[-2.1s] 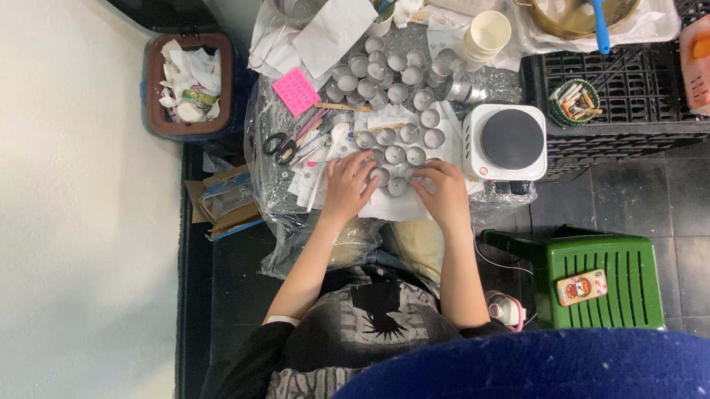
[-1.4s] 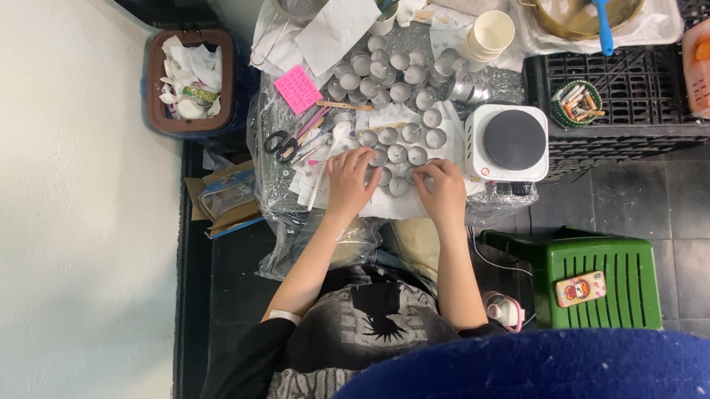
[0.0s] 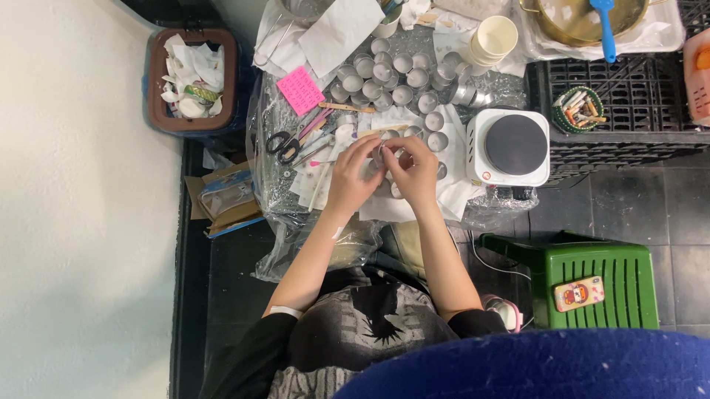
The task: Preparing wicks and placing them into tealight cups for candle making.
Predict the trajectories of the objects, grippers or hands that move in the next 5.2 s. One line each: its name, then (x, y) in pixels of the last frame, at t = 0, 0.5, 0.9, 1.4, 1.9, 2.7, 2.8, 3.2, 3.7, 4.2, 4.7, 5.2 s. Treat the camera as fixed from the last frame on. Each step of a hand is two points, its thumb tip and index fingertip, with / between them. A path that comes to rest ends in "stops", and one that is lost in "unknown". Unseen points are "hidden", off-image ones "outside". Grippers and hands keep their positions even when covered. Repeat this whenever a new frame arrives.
left hand: (384, 166)/(378, 139) (381, 163)/(380, 142) (379, 159)/(382, 147) (383, 159)/(381, 153) (381, 159)/(385, 154) (383, 162)/(382, 157) (382, 162)/(379, 157) (378, 161)/(379, 156) stops
right hand: (386, 151)/(387, 147) (386, 157)/(390, 150) (386, 159)/(389, 153) (385, 161)/(387, 152) (384, 162)/(387, 153) (386, 165)/(389, 158) (386, 163)/(389, 157) (387, 162)/(393, 157) (384, 166)/(390, 158) (386, 165)/(391, 159) stops

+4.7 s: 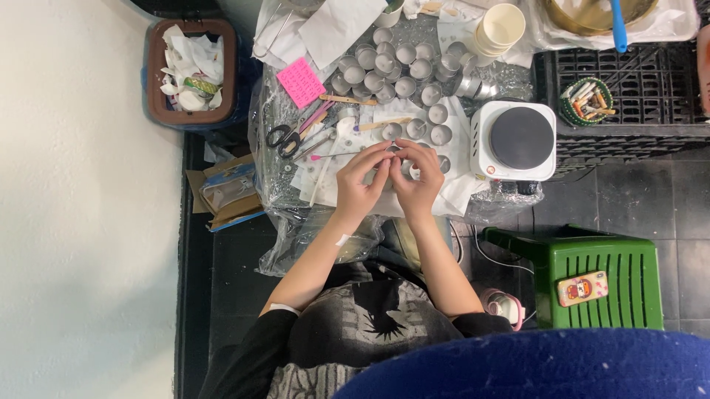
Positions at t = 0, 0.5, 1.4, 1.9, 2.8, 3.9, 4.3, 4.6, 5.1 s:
left hand: (386, 159)/(389, 151) (387, 157)/(387, 150) (387, 157)/(387, 151) (387, 159)/(390, 149) (388, 163)/(385, 160) (371, 132)/(371, 129) (373, 141)/(373, 139) (374, 143)/(374, 130) (376, 137)/(371, 126)
right hand: (394, 158)/(397, 153) (392, 158)/(394, 154) (393, 160)/(395, 156) (395, 157)/(398, 151) (392, 163)/(397, 157) (440, 143)/(441, 137) (422, 149)/(424, 139) (419, 150)/(421, 140) (412, 154)/(414, 145)

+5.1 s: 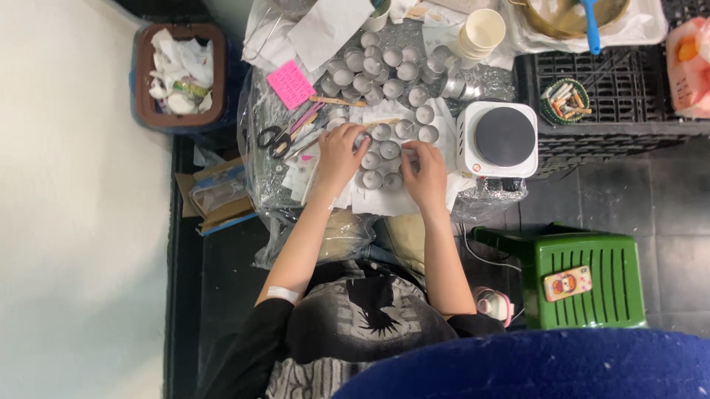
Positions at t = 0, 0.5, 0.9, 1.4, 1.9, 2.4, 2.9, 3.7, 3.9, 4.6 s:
gold metal pot: (574, 11) (574, 11) (574, 11) (574, 11) outside outside outside outside (654, 17) (548, 121)
blue silicone spatula: (591, 20) (591, 20) (591, 20) (591, 20) (591, 20) (627, 11) outside outside (635, 72) (539, 155)
aluminium tealight cup: (362, 140) (387, 136) stops
left hand: (369, 140)/(363, 130) (371, 152)/(369, 139) (370, 142)/(369, 132) (404, 130)/(408, 124) (466, 122)/(474, 111) (516, 60)/(528, 36) (557, 44)/(574, 15) (548, 21)/(556, 11) (485, 64)/(506, 52) (453, 136)/(465, 126)
right hand: (403, 157)/(405, 148) (423, 160)/(425, 149) (471, 156)/(476, 155) (524, 82)/(529, 76) (552, 31)/(551, 27) (573, 24)/(581, 17) (617, 7)/(628, 3) (648, 34)/(657, 30) (580, 123)/(581, 118) (500, 182)/(503, 174)

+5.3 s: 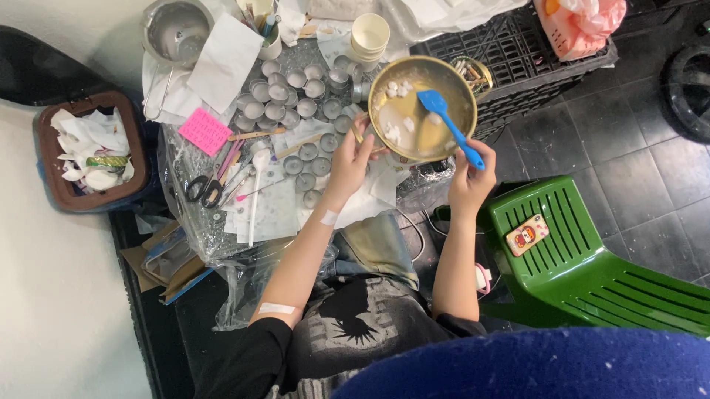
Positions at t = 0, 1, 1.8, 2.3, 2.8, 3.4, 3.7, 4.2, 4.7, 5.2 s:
blue silicone spatula: (451, 126) (446, 124) (455, 127) (480, 71) (477, 51) (457, 33) (448, 34) (467, 37) (451, 39) (452, 33)
left hand: (370, 138)/(361, 113) (367, 130)/(368, 107) (370, 132)/(371, 113) (370, 135)/(376, 113) (359, 131)/(357, 104) (362, 126)/(357, 101) (361, 125)/(357, 101) (361, 126)/(355, 98) stops
right hand: (461, 149)/(469, 142) (428, 167)/(445, 163) (463, 147)/(470, 141) (512, 50)/(505, 53) (508, 25)/(509, 10) outside (468, 6)/(448, 10) (497, 12)/(482, 3) outside outside/(461, 3)

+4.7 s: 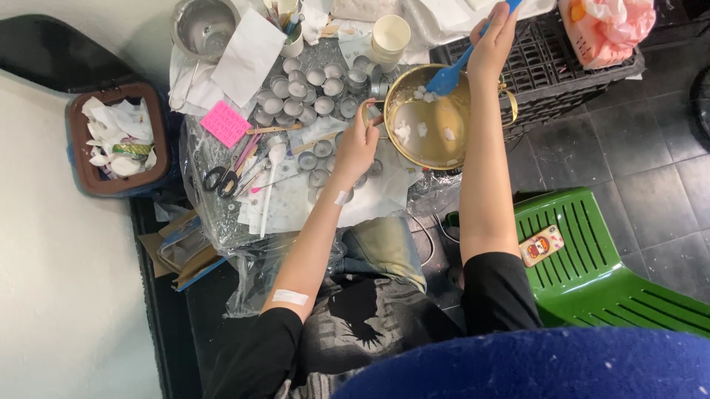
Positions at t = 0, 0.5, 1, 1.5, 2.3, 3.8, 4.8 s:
blue silicone spatula: (473, 48) (474, 42) (482, 55) (507, 52) (480, 59) (461, 111) (481, 116)
left hand: (372, 126)/(370, 100) (372, 129)/(369, 101) (372, 130)/(370, 102) (372, 131)/(368, 102) (372, 131)/(368, 101) (369, 141)/(386, 120) (407, 132)/(402, 119)
right hand: (505, 7)/outside (499, 4)/(485, 11) (515, 18)/(501, 28) (538, 24)/(526, 21) (505, 17)/(492, 28) (472, 99)/(474, 97) (492, 111)/(486, 112)

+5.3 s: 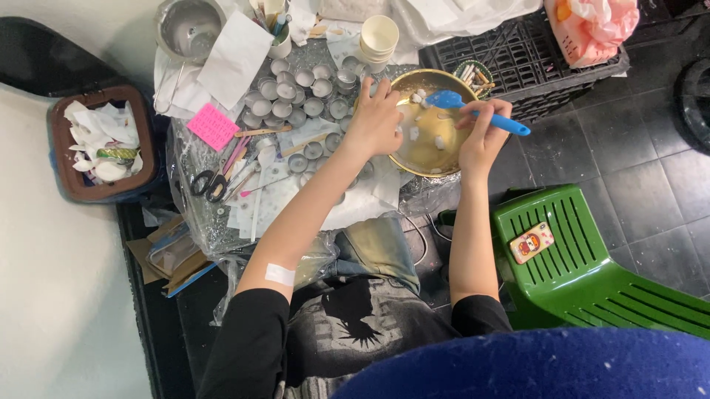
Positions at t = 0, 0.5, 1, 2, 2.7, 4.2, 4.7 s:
blue silicone spatula: (475, 112) (489, 91) (464, 43) (473, 41) (435, 49) (463, 54) (495, 79)
left hand: (395, 132)/(391, 125) (397, 115)/(398, 91) (388, 115)/(401, 84) (394, 113)/(395, 95) (393, 114)/(390, 107) (382, 112)/(382, 92) (381, 113)/(379, 93)
right hand: (490, 105)/(483, 107) (494, 82)/(493, 81) (476, 21)/(470, 21) (475, 23)/(466, 32) (433, 36)/(426, 62) (459, 45)/(453, 53) (481, 78)/(481, 80)

